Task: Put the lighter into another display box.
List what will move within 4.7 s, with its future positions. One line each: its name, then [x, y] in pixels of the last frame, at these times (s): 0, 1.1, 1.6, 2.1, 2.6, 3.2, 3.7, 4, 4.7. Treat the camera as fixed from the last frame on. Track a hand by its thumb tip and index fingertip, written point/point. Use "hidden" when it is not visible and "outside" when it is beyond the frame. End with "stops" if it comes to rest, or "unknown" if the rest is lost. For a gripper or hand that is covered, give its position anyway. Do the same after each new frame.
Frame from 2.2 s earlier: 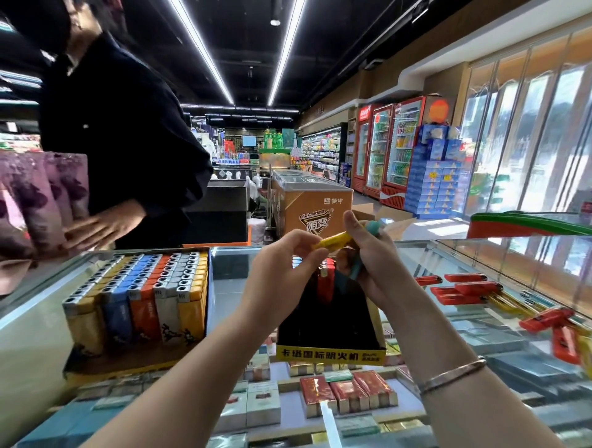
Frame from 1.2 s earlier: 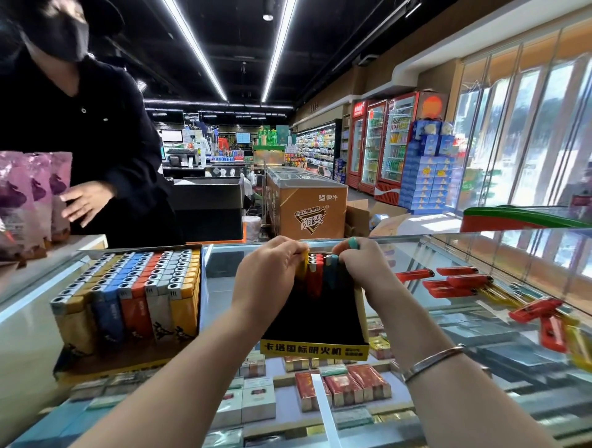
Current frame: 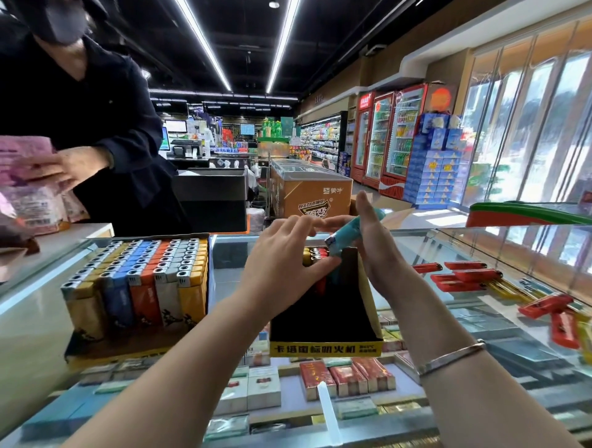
teal lighter: [350, 232] [336, 252] [337, 271] [338, 270] [343, 274] stops
red lighter: [458, 286] [458, 286] [458, 286] [458, 286] [458, 286] [458, 286] [436, 287] [425, 288] [337, 218]
red lighter: [477, 275] [477, 275] [477, 275] [477, 275] [477, 275] [454, 278] [438, 280] [426, 280] [360, 209]
red lighter: [445, 278] [445, 278] [445, 278] [445, 278] [445, 278] [445, 278] [421, 281] [424, 292] [395, 251]
left hand: [340, 255]/[326, 222] [332, 247]/[326, 233] [332, 267]/[346, 249] [330, 260]/[337, 249] [327, 274]/[327, 247] [333, 273]/[331, 250] [332, 273]/[331, 251] [333, 273]/[332, 250] [333, 248]/[324, 202]
right hand: [358, 193]/[320, 230] [345, 251]/[330, 251] [336, 254]/[324, 254] [337, 250]/[322, 252] [392, 237]/[380, 232] [453, 267]/[448, 270] [447, 283]/[420, 272] [435, 288]/[431, 295] [342, 239]/[346, 233]

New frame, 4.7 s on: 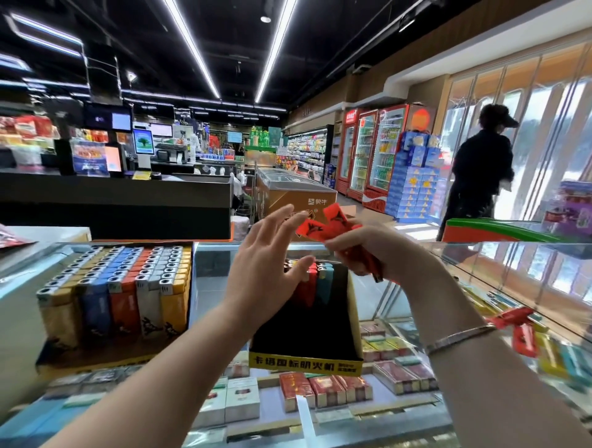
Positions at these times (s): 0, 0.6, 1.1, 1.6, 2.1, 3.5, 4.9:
red lighter: [317, 231] [296, 233] [300, 223] [307, 270] [308, 288] hidden hidden
red lighter: [339, 223] [354, 221] [345, 225] [354, 225] [354, 226] [328, 249] [305, 294]
red lighter: [370, 262] [360, 264] [357, 276] [359, 278] [361, 280] [351, 272] [343, 272]
left hand: [314, 259]/[307, 214] [304, 243]/[304, 218] [299, 222]/[309, 222] [320, 256]/[320, 244] [310, 280]/[308, 266] [335, 276]/[330, 241] [314, 274]/[320, 264]
right hand: [323, 250]/[327, 245] [333, 220]/[339, 232] [328, 227]/[330, 240] [337, 229]/[338, 241] [337, 230]/[337, 241] [312, 228]/[316, 238] [329, 241]/[320, 246]

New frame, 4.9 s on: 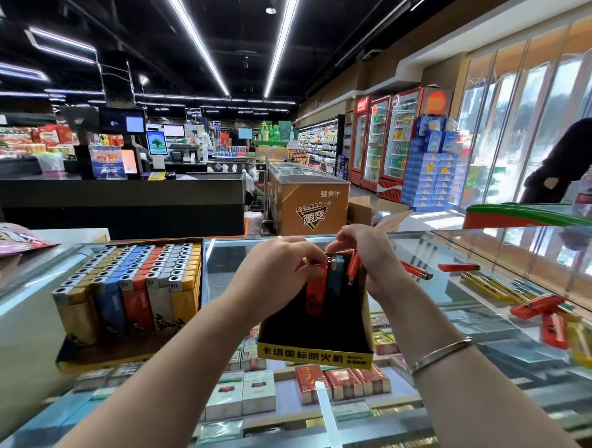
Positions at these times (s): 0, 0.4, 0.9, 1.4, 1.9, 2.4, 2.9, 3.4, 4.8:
red lighter: [354, 264] [354, 265] [357, 244] [317, 224] [319, 286] [315, 293] [334, 292] stops
red lighter: [459, 267] [459, 267] [459, 267] [459, 267] [459, 267] [459, 267] [459, 267] [459, 267] [443, 248]
left hand: [325, 268]/[331, 257] [326, 273]/[330, 266] [331, 263]/[317, 259] [303, 227]/[297, 211] [324, 273]/[336, 254] [327, 280]/[335, 269] [324, 288]/[312, 224] [339, 296]/[316, 234] [344, 299]/[322, 235]
right hand: [341, 233]/[332, 238] [341, 230]/[332, 238] [363, 203]/[343, 226] [347, 193]/[328, 220] [344, 214]/[331, 240] [338, 215]/[325, 247] [334, 228]/[322, 249] [395, 256]/[398, 256] [465, 252]/[455, 246]

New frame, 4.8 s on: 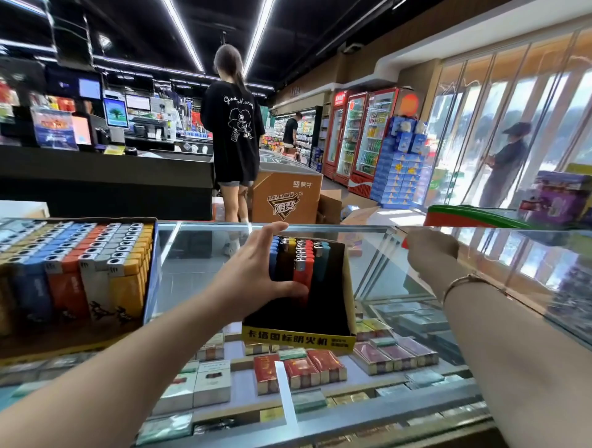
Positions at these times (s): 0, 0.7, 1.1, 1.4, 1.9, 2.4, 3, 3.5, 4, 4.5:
yellow lighter: hidden [375, 272] [311, 222] [281, 226] [262, 225] [285, 251] [280, 258] [278, 260] [276, 263] hidden
red lighter: [406, 243] [365, 241] [323, 216] [299, 202] [341, 210] [336, 218] [332, 220] [331, 217] [278, 203] [268, 268]
red lighter: hidden [389, 269] [334, 207] [313, 204] [345, 243] hidden hidden [344, 219] [320, 216] [332, 230]
left hand: [307, 290]/[289, 223] [303, 292]/[289, 237] [298, 243]/[288, 229] [302, 236]/[299, 233] [279, 215]/[283, 209] [292, 255]/[291, 238] [283, 245]/[291, 237] [291, 233]/[292, 216] [276, 216]/[272, 204] [296, 240]/[304, 227]
right hand: [426, 248]/[417, 242] [365, 259]/[365, 253] [306, 197]/[309, 193] [272, 213]/[280, 208] [316, 218]/[318, 222] [320, 232]/[323, 229] [315, 234]/[320, 233] [334, 174]/[323, 198] [300, 185]/[298, 204] [323, 197]/[314, 221]

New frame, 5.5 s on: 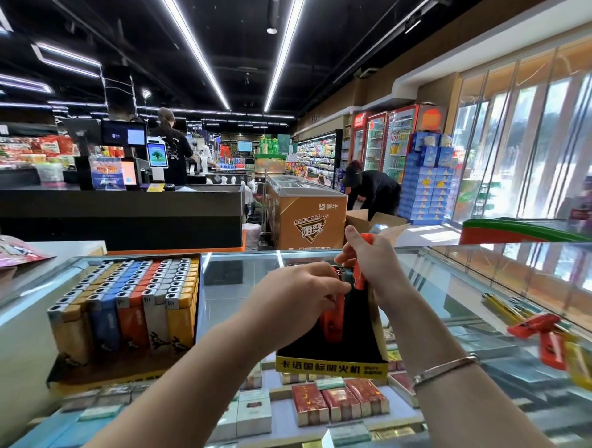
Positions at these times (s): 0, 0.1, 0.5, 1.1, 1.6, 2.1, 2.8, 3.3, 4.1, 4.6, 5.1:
red lighter: [363, 260] [362, 260] [361, 261] [362, 261] [365, 251] [335, 246] [331, 291] [332, 320] [346, 336] stops
teal lighter: hidden hidden hidden hidden hidden hidden hidden hidden hidden outside [586, 379]
left hand: [340, 298]/[359, 281] [339, 295]/[358, 281] [343, 298]/[364, 284] [336, 303]/[347, 290] [343, 289]/[346, 281] [330, 268]/[336, 243] [324, 270]/[334, 254] [347, 294]/[355, 281] [333, 308]/[331, 267] [350, 307]/[316, 252] [357, 328]/[326, 255]
right hand: [348, 223]/[341, 250] [348, 224]/[340, 250] [347, 224]/[340, 252] [347, 224]/[341, 250] [370, 206]/[356, 239] [332, 219]/[336, 231] [329, 259]/[336, 271] [329, 255]/[334, 269] [328, 256]/[336, 269] [383, 250]/[380, 258] [517, 338]/[561, 349]

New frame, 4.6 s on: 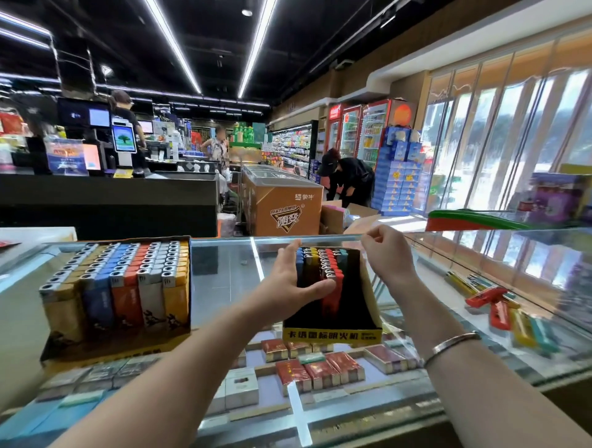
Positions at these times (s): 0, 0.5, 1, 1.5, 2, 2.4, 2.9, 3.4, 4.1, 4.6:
red lighter: [486, 297] [492, 301] [467, 303] [396, 245] [330, 239] [338, 261] [349, 303] [347, 307] stops
teal lighter: [542, 333] [527, 336] [514, 338] [417, 281] [371, 273] [392, 248] [386, 250] [391, 241] [356, 235] [355, 234]
left hand: [336, 283]/[303, 235] [342, 303]/[313, 238] [342, 303]/[311, 238] [338, 269]/[316, 226] [317, 235]/[321, 229] [322, 243]/[326, 236] [355, 283]/[353, 275] [362, 294]/[356, 285] [340, 256]/[336, 250] [340, 239]/[346, 209]
right hand: [365, 234]/[362, 241] [476, 308]/[509, 315] [483, 316]/[485, 315] [380, 270]/[374, 253] [325, 271]/[322, 255] [361, 239]/[371, 227] [356, 240]/[364, 229] [371, 212]/[370, 227] [325, 228]/[326, 237] [349, 242]/[354, 255]

